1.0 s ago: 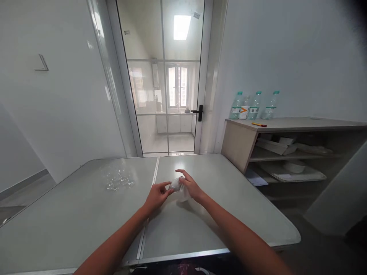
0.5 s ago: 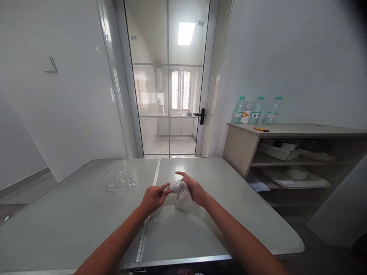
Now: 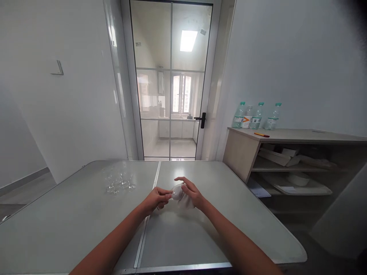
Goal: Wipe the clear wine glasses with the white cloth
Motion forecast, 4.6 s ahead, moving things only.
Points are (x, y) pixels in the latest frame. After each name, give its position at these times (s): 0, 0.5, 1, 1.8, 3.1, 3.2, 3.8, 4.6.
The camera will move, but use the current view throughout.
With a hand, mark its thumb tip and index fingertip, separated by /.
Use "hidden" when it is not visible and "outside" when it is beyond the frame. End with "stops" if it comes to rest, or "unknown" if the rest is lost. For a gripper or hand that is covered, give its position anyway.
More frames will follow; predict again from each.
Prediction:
white cloth: (182, 196) (181, 197) (180, 191) (184, 191) (180, 201) (182, 201) (165, 180) (180, 195)
clear wine glass: (177, 193) (176, 191) (175, 193) (177, 189) (175, 197) (178, 199) (167, 180) (176, 184)
left hand: (173, 196)/(176, 194) (171, 198)/(172, 188) (168, 193)/(171, 198) (169, 192)/(172, 194) (171, 204)/(170, 198) (174, 204)/(169, 198) (171, 193)/(167, 193) (172, 189)/(164, 193)
right hand: (183, 184)/(176, 181) (185, 178)/(177, 178) (177, 193)/(172, 191) (185, 182)/(178, 176) (175, 189)/(173, 195) (179, 185)/(175, 190) (171, 197)/(163, 190) (185, 179)/(171, 187)

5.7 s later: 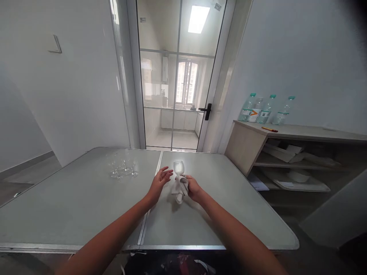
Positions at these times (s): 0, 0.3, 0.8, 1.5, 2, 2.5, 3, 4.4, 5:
white cloth: (179, 189) (175, 200) (183, 176) (180, 197) (188, 170) (180, 182) (187, 183) (196, 190) (204, 192)
clear wine glass: (179, 171) (171, 180) (170, 176) (183, 182) (181, 172) (178, 183) (181, 181) (193, 171) (200, 168)
left hand: (169, 174)/(169, 169) (172, 178)/(169, 171) (169, 177)/(163, 166) (181, 191)/(177, 177) (175, 181)/(173, 177) (176, 190)/(175, 187) (174, 188)/(175, 179) (138, 165)/(129, 159) (140, 166)/(135, 163)
right hand: (178, 179)/(178, 181) (170, 191)/(172, 191) (184, 170)/(182, 173) (175, 184)/(176, 184) (189, 167)/(187, 166) (185, 174)/(179, 165) (185, 170)/(180, 166) (193, 178)/(194, 177) (200, 182)/(204, 179)

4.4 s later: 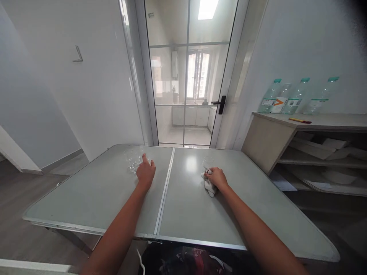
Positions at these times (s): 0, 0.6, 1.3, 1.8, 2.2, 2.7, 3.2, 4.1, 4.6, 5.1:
white cloth: (210, 186) (218, 189) (195, 190) (198, 166) (194, 183) (194, 181) (194, 178) (196, 174) stops
clear wine glass: (206, 167) (214, 163) stops
clear wine glass: hidden (147, 160) (171, 164) (185, 171) (190, 181) (187, 182) (187, 179) (189, 176) stops
left hand: (152, 161)/(144, 155) (153, 161)/(149, 158) (174, 165)/(168, 157) (186, 176)/(183, 167) (191, 188)/(189, 176) (186, 176)/(187, 182) (189, 180)/(188, 178) (187, 174)/(189, 176) (189, 180)/(186, 169) (187, 181)/(186, 180)
right hand: (206, 174)/(207, 173) (214, 178)/(218, 176) (192, 170)/(193, 180) (200, 166)/(201, 160) (193, 172)/(188, 163) (201, 190)/(188, 167) (194, 175)/(189, 163) (194, 171)/(191, 164) (193, 170)/(193, 162) (194, 170)/(194, 163)

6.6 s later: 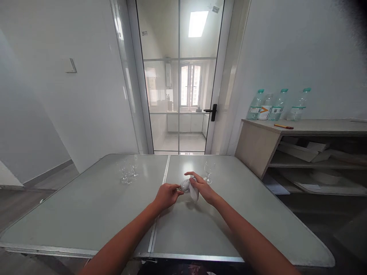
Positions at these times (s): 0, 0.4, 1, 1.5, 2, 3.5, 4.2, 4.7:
white cloth: (192, 190) (194, 189) (193, 191) (201, 169) (189, 184) (192, 198) (194, 187) (193, 184)
left hand: (183, 192)/(181, 193) (183, 193)/(182, 195) (183, 193)/(181, 195) (183, 185)/(180, 193) (186, 199)/(178, 203) (184, 192)/(182, 192) (189, 196)/(180, 204) (184, 190)/(182, 189)
right hand: (190, 177)/(185, 176) (192, 174)/(189, 177) (190, 176)/(187, 179) (215, 165)/(208, 160) (192, 194)/(185, 178) (186, 191)/(190, 194) (190, 193)/(191, 192) (191, 184)/(192, 184)

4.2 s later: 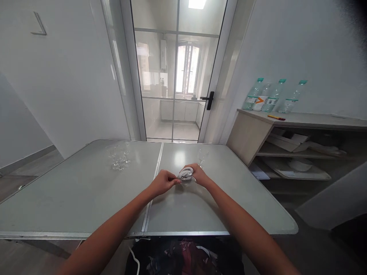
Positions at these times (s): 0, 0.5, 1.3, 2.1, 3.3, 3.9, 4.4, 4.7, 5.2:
white cloth: (186, 173) (185, 171) (185, 169) (199, 157) (183, 165) (187, 160) (189, 158) (179, 165) (180, 175)
clear wine glass: (183, 176) (181, 173) (183, 170) (178, 167) (181, 168) (180, 185) (181, 179) (175, 170) (175, 169)
left hand: (181, 182)/(172, 189) (176, 176)/(174, 176) (178, 175)/(173, 183) (175, 173)/(173, 173) (180, 180)/(175, 187) (186, 187)/(185, 172) (184, 177)/(180, 168) (176, 169)/(170, 162) (178, 172)/(171, 161)
right hand: (182, 179)/(183, 178) (184, 171)/(185, 171) (183, 175)/(182, 156) (197, 156)/(198, 153) (181, 174)/(178, 171) (196, 157)/(188, 155) (196, 158)/(193, 151) (179, 167)/(174, 166) (176, 177)/(176, 176)

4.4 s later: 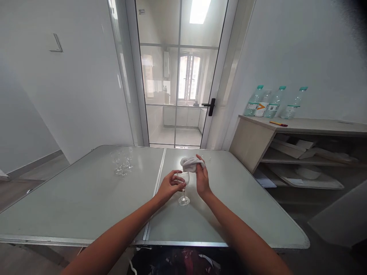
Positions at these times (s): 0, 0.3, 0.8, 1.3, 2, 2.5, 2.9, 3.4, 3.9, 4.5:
white cloth: (191, 163) (181, 171) (182, 181) (182, 193) (191, 170) (181, 184) (180, 190) (187, 185) (190, 182) (190, 183)
clear wine glass: (183, 186) (177, 176) (178, 175) (177, 180) (173, 172) (172, 177) (177, 178) (187, 172) (189, 167) (190, 165)
left hand: (187, 183)/(183, 174) (178, 175)/(172, 167) (180, 178)/(174, 167) (178, 180)/(178, 169) (173, 171)/(166, 163) (180, 178)/(172, 166) (184, 184)/(178, 168) (180, 176)/(175, 168) (139, 162)/(133, 155) (127, 163)/(116, 163)
right hand: (198, 164)/(196, 156) (181, 173)/(177, 172) (178, 183)/(178, 182) (180, 186)/(181, 190) (189, 174)/(188, 173) (181, 186)/(179, 183) (182, 186)/(183, 190) (185, 177)/(186, 182) (189, 174)/(189, 173) (191, 177)/(193, 178)

